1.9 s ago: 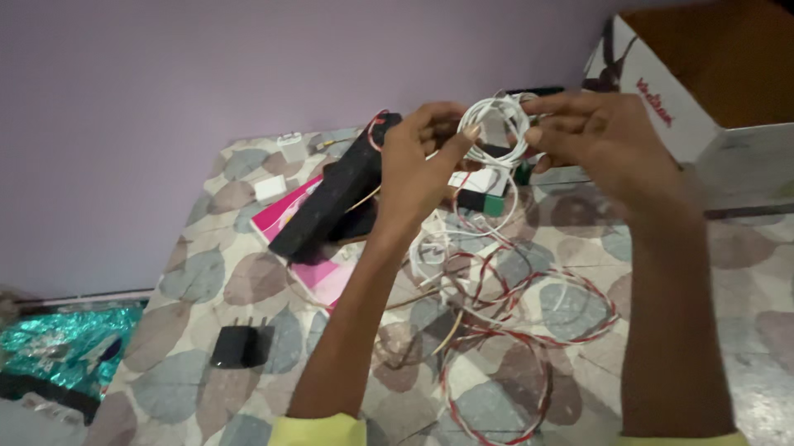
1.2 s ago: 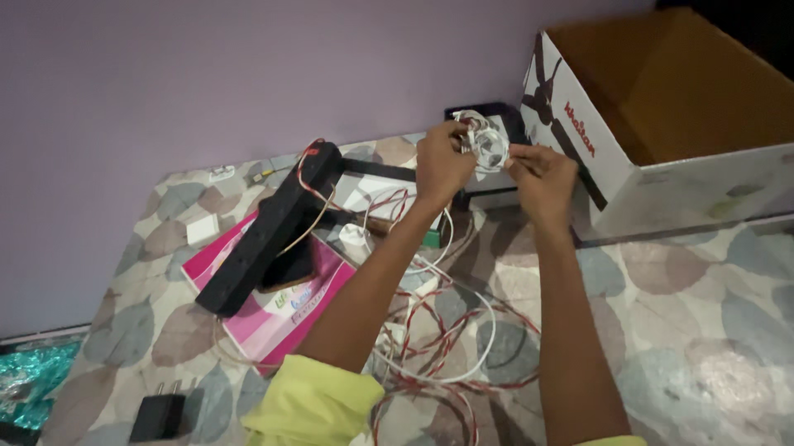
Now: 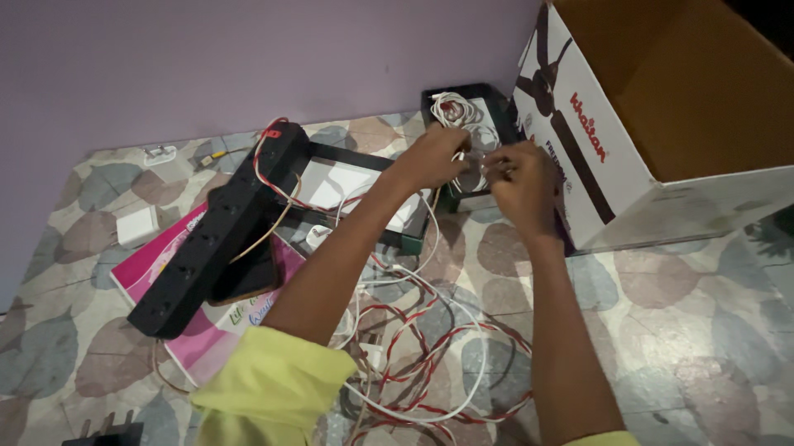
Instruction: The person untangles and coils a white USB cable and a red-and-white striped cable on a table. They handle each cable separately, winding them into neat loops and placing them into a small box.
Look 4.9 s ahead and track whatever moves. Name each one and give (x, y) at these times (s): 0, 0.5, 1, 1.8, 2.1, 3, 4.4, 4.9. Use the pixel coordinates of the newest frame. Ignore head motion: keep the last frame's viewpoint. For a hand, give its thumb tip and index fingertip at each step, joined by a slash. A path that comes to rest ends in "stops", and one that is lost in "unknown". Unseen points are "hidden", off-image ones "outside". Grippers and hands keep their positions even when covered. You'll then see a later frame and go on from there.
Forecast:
coiled white cable: (473, 167) (486, 152) (501, 156) (538, 164) stops
long white USB cable: (479, 365) (479, 365) (501, 221) (525, 221) (564, 214) (534, 168) (513, 142) (495, 138)
left hand: (463, 164)/(465, 149) (472, 143)/(473, 120) (464, 201)/(470, 192) (474, 193)/(460, 179) (493, 148)/(496, 117) (458, 116)/(452, 103) (527, 158)/(527, 129) (504, 141)/(515, 121)
right hand: (492, 169)/(490, 160) (512, 144)/(508, 138) (515, 174)/(503, 160) (518, 179)/(507, 175) (530, 151)/(513, 136) (551, 179)/(547, 168) (556, 156)/(523, 151) (528, 154)/(532, 144)

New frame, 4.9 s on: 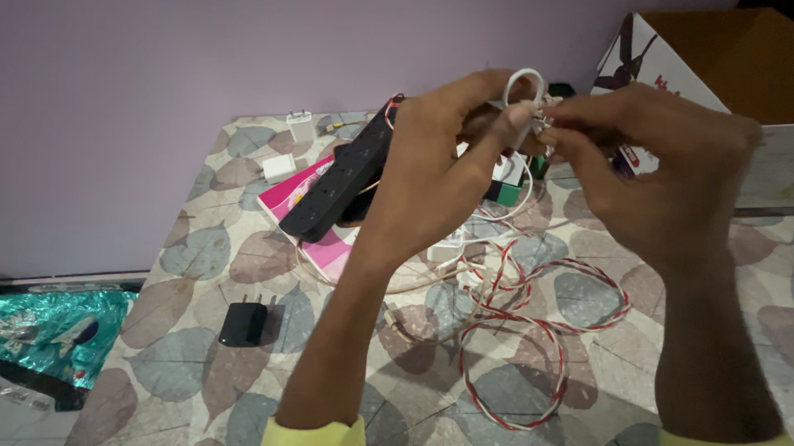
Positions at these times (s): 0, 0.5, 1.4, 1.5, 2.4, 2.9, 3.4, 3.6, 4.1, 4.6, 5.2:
long white USB cable: (526, 93) (539, 118) (519, 85) (512, 77) (529, 91) (522, 112) (537, 128) (531, 98) (523, 99) (544, 115) (530, 50)
left hand: (526, 105)/(537, 86) (507, 84)/(499, 51) (460, 69)/(456, 64) (437, 55)/(437, 51) (467, 93)/(474, 80) (498, 115)/(492, 108) (520, 129)/(519, 130) (472, 104)/(468, 104) (452, 100)/(468, 89) (499, 97)/(480, 84) (436, 75)/(450, 54)
right hand: (549, 120)/(555, 109) (564, 120)/(556, 107) (557, 135)/(551, 104) (571, 137)/(561, 118) (586, 108)/(576, 101) (560, 133)/(559, 119) (556, 139)/(554, 130) (584, 117)/(575, 114) (565, 132)/(567, 126) (579, 111)/(568, 100) (607, 96)/(600, 90)

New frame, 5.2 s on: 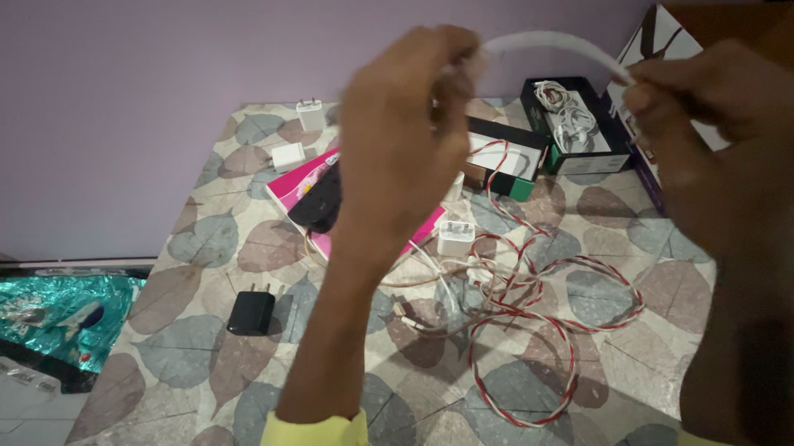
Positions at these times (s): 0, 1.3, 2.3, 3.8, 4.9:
long white USB cable: (558, 41) (576, 113) (466, 40) (564, 153) (538, 110)
left hand: (460, 64)/(476, 42) (522, 112)/(544, 76) (289, 56)/(302, 48) (565, 168)/(565, 149) (536, 128)/(554, 100)
right hand: (635, 91)/(628, 85) (594, 119)/(595, 111) (634, 97)/(631, 92) (613, 112)/(601, 123) (569, 154)/(567, 137)

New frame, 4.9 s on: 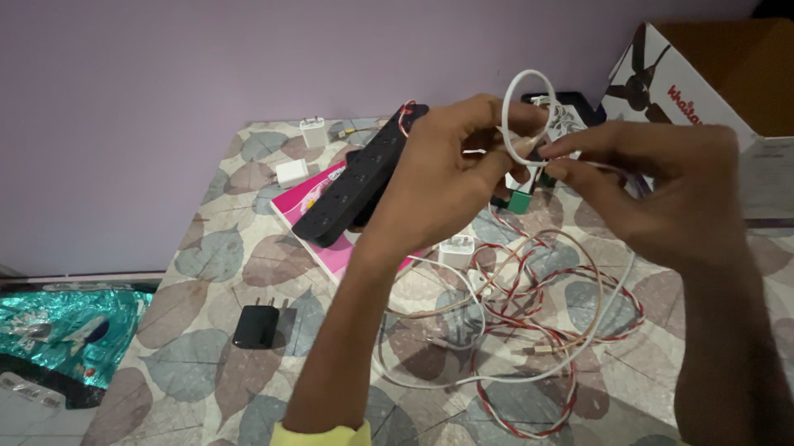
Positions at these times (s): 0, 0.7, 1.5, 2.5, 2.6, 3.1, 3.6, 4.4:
long white USB cable: (528, 124) (560, 126) (581, 128) (554, 133) (562, 131) (581, 134) (573, 146) (561, 116)
left hand: (527, 142)/(543, 114) (560, 169)/(581, 153) (527, 125)/(552, 106) (537, 125)/(515, 112) (536, 125)/(532, 93) (535, 143)/(555, 117) (536, 185)/(535, 159) (528, 144)/(531, 130)
right hand: (561, 165)/(558, 149) (570, 164)/(593, 113) (600, 174)/(614, 156) (555, 175)/(565, 145) (560, 162)/(570, 141) (580, 150)/(598, 142) (587, 145)/(600, 130) (603, 145)/(596, 108)

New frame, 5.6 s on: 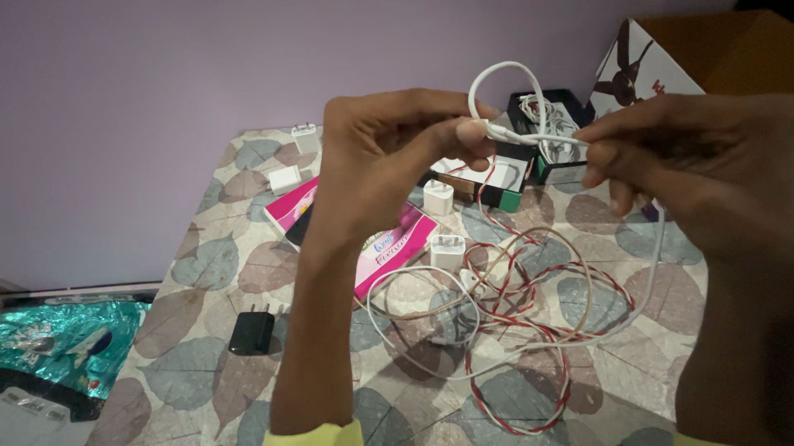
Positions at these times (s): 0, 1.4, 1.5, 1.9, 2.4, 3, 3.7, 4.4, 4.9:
long white USB cable: (509, 118) (555, 125) (550, 128) (551, 134) (545, 131) (537, 136) (531, 141) (531, 164) (526, 164)
left hand: (474, 125)/(486, 103) (521, 119)/(517, 110) (522, 122)/(523, 108) (522, 153)/(525, 119) (519, 139)/(529, 81) (503, 126)/(517, 123) (520, 119)/(512, 125) (530, 134)/(528, 139) (526, 146)/(514, 164)
right hand: (605, 139)/(594, 131) (548, 141)/(560, 104) (551, 129)/(557, 107) (582, 115)/(571, 107) (574, 116)/(571, 107) (549, 132)/(546, 108) (550, 134)/(536, 111) (542, 152)/(529, 139) (554, 151)/(543, 147)

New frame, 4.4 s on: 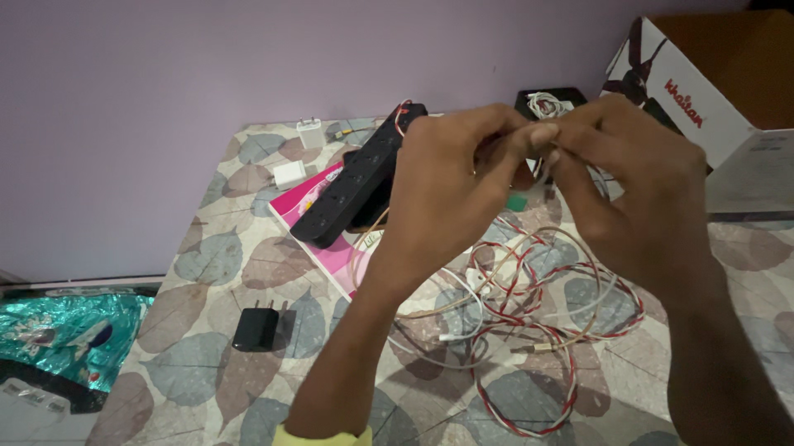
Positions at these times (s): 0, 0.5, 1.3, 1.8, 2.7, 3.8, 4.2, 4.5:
long white USB cable: (543, 161) (538, 161) (538, 157) (539, 130) (561, 124) (542, 146) (542, 134) (528, 140)
left hand: (544, 130)/(541, 135) (539, 143)/(525, 160) (537, 132)/(536, 130) (511, 94)/(518, 95) (530, 122)/(540, 119) (534, 133)/(540, 107) (545, 128)/(535, 88) (532, 110)/(526, 96)
right hand: (555, 149)/(542, 135) (566, 148)/(556, 143) (562, 145)/(548, 133) (575, 125)/(557, 112) (574, 126)/(567, 87) (568, 125)/(561, 91) (572, 115)/(554, 111) (544, 144)/(534, 111)

